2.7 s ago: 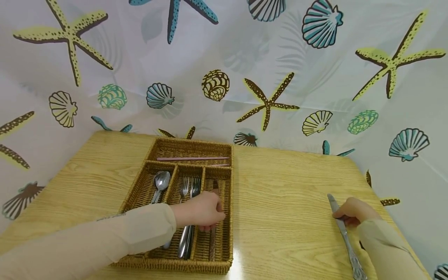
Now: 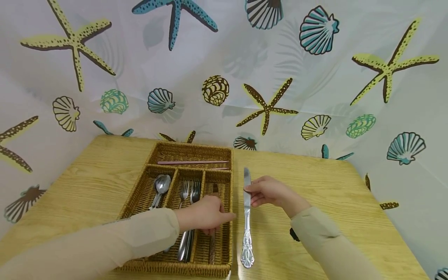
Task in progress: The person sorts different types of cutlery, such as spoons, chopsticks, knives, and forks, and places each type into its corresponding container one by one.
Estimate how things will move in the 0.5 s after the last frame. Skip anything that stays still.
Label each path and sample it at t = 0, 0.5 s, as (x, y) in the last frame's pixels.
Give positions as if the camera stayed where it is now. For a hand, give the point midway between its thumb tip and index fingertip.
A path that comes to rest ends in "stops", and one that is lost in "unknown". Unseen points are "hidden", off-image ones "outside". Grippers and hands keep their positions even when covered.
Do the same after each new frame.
silver table knife with ornate handle: (247, 216) (228, 214)
right hand: (245, 189) (232, 186)

